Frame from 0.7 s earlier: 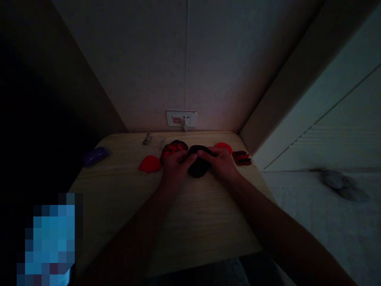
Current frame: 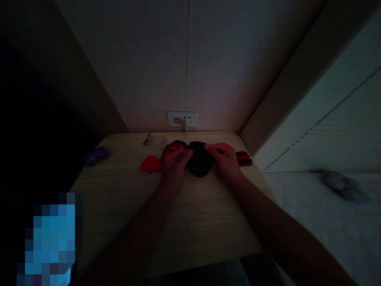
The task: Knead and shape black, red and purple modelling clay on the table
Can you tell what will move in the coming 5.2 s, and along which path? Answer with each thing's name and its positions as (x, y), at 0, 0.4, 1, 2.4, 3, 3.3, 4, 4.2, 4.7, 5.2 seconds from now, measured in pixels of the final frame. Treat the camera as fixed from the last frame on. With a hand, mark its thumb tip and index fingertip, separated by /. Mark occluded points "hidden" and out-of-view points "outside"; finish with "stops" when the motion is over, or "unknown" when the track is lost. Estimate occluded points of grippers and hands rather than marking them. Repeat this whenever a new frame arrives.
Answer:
right hand: (205, 147)/(203, 150) (199, 154)/(199, 156) (199, 152)/(198, 155) (203, 148)/(201, 155) (197, 154)/(198, 157) (198, 153)/(199, 158) (205, 146)/(205, 159) (199, 153)/(198, 157) (198, 154)/(199, 156) (205, 146)/(202, 157)

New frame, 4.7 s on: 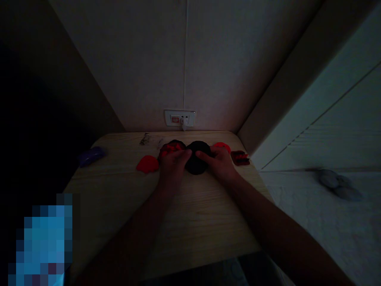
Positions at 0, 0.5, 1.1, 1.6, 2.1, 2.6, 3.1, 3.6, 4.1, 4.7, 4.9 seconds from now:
flattened black clay disc: (197, 157) (193, 154) (195, 156) (197, 155) (193, 151) (193, 151) (195, 155) (194, 151) stops
left hand: (192, 152)/(192, 154) (186, 148)/(187, 151) (194, 154)/(192, 151) (190, 151)/(190, 154) (186, 148)/(185, 149) (190, 149)/(189, 148) (195, 154)/(192, 150) (191, 150)/(189, 150) (188, 149)/(187, 150) (196, 156)/(192, 152) (196, 155)/(194, 151)
right hand: (195, 154)/(196, 155) (202, 146)/(199, 156) (194, 155)/(195, 158) (197, 152)/(197, 154) (202, 147)/(199, 153) (202, 146)/(200, 154) (195, 155)/(194, 155) (199, 150)/(199, 156) (203, 144)/(199, 152) (195, 155)/(196, 154) (196, 154)/(196, 154)

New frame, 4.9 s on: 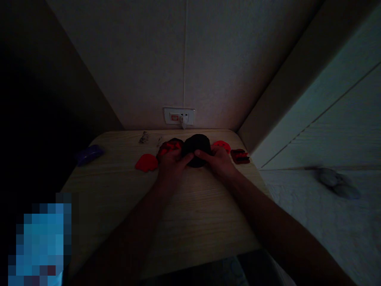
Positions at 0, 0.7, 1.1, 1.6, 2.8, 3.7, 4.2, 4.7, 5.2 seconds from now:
left hand: (196, 153)/(194, 149) (185, 145)/(184, 147) (185, 144)/(184, 146) (194, 152)/(189, 146) (187, 146)/(185, 148) (196, 153)/(192, 149) (197, 152)/(195, 151) (194, 150)/(191, 153) (187, 146)/(186, 148)
right hand: (196, 152)/(196, 152) (203, 143)/(201, 150) (205, 141)/(202, 146) (194, 154)/(197, 158) (199, 147)/(200, 152) (194, 155)/(198, 158) (196, 154)/(198, 157) (196, 153)/(199, 157) (198, 151)/(199, 155)

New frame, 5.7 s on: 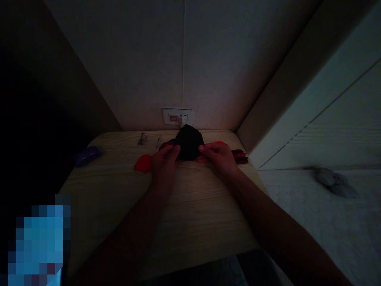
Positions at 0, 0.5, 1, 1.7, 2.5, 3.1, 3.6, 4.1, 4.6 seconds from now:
left hand: (181, 145)/(180, 147) (194, 153)/(189, 149) (195, 152)/(191, 152) (188, 148)/(186, 150) (193, 154)/(188, 146) (199, 158)/(193, 153) (193, 152)/(190, 151) (192, 151)/(188, 147) (190, 150)/(187, 147)
right hand: (199, 148)/(199, 151) (193, 156)/(195, 158) (194, 156)/(197, 160) (198, 149)/(200, 156) (198, 149)/(198, 152) (194, 158)/(197, 161) (195, 155)/(199, 158) (199, 147)/(200, 153) (197, 152)/(198, 154)

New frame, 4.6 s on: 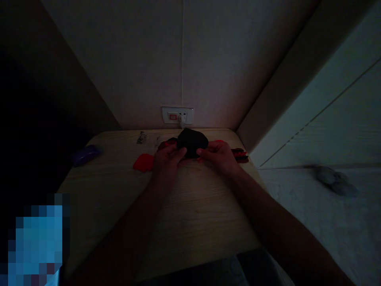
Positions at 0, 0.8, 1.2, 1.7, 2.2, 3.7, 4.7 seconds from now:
flattened black clay disc: (192, 142) (195, 142) (195, 142) (197, 145) (197, 146) (197, 148) (188, 146)
left hand: (190, 148)/(187, 145) (195, 154)/(192, 148) (193, 151)/(191, 149) (195, 156)/(189, 147) (195, 154)/(188, 149) (190, 148)/(188, 149) (183, 144)/(180, 141)
right hand: (197, 151)/(198, 153) (195, 154)/(197, 158) (194, 157)/(198, 160) (195, 159)/(199, 159) (195, 160)/(197, 159) (195, 162)/(198, 162) (196, 158)/(193, 153)

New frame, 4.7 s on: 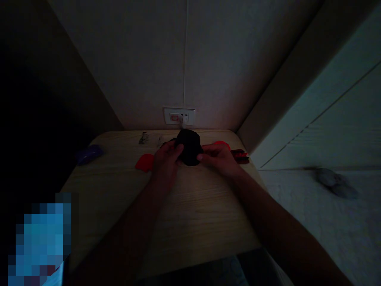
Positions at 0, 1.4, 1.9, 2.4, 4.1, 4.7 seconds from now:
flattened black clay disc: (189, 147) (185, 149) (206, 167) (203, 162) (185, 162) (175, 163)
left hand: (185, 144)/(181, 141) (163, 141)/(191, 136) (203, 169)/(204, 163) (195, 164)/(186, 162) (171, 154)/(187, 147) (165, 158)/(182, 148)
right hand: (197, 158)/(194, 154) (183, 153)/(187, 128) (205, 153)/(210, 156) (203, 151)/(207, 153) (176, 166)/(185, 143) (164, 171)/(175, 141)

